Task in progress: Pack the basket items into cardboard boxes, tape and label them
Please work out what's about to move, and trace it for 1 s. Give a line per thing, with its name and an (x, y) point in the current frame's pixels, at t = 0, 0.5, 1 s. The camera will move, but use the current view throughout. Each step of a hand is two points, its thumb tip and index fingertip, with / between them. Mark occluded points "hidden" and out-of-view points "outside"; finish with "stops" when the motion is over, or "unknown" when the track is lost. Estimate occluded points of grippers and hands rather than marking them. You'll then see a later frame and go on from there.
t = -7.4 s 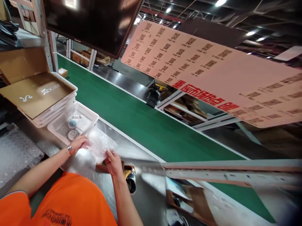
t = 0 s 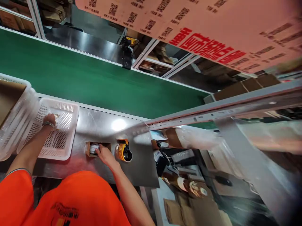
small cosmetic tube: (55, 116) (107, 154) hidden
left hand: (54, 118)/(55, 117) (97, 149)/(98, 145) (104, 149)/(104, 147)
right hand: (96, 150)/(97, 148) (108, 149)/(108, 148) (107, 149)/(106, 144)

